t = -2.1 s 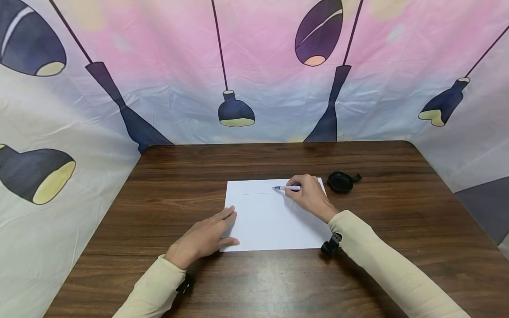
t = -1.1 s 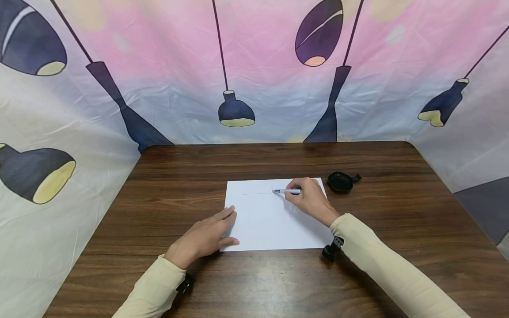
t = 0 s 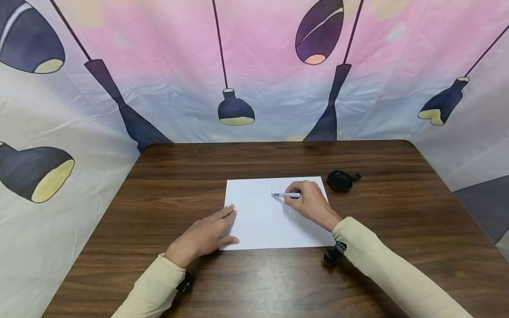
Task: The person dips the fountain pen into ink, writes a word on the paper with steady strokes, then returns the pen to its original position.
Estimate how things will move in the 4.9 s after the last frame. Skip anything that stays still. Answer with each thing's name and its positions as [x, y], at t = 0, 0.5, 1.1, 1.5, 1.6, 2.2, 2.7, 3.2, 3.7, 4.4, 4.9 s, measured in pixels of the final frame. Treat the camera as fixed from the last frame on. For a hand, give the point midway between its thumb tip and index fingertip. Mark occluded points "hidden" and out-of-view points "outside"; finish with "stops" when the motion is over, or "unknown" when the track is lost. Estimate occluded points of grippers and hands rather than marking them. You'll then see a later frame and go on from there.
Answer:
white fountain pen: [285, 194] [286, 196] [285, 199] [285, 202] [284, 203] [284, 205] [282, 208] [281, 211] [279, 214] [276, 219] [273, 223]
right hand: [279, 197] [278, 199] [278, 202] [277, 204] [277, 205] [276, 208] [274, 211] [273, 214] [271, 217] [268, 222] [265, 227]

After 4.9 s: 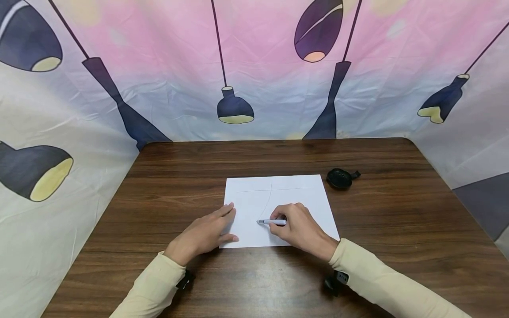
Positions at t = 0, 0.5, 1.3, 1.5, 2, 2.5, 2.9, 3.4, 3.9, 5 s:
white fountain pen: [272, 222] [268, 225] [267, 226] [267, 227] [275, 211] [283, 194] [285, 188] [285, 188] [286, 191] [290, 196]
right hand: [264, 226] [259, 230] [258, 231] [258, 230] [266, 215] [275, 196] [277, 191] [277, 190] [278, 194] [282, 199]

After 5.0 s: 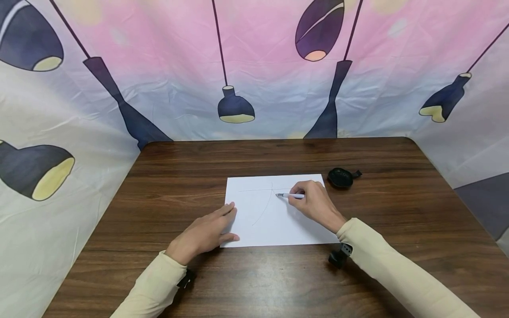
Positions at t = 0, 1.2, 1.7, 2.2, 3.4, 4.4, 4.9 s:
white fountain pen: [290, 195] [296, 201] [299, 203] [302, 205] [311, 210] [317, 212] [322, 213]
right hand: [283, 199] [289, 205] [293, 207] [296, 209] [306, 212] [312, 215] [316, 216]

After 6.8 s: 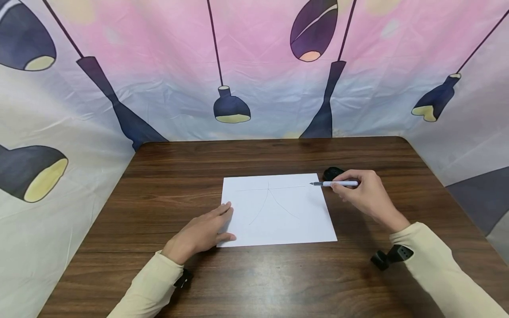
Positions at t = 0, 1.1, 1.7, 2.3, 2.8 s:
white fountain pen: [334, 184] [360, 171] [363, 173] [359, 176] [357, 177]
right hand: [327, 186] [353, 171] [358, 173] [355, 177] [354, 180]

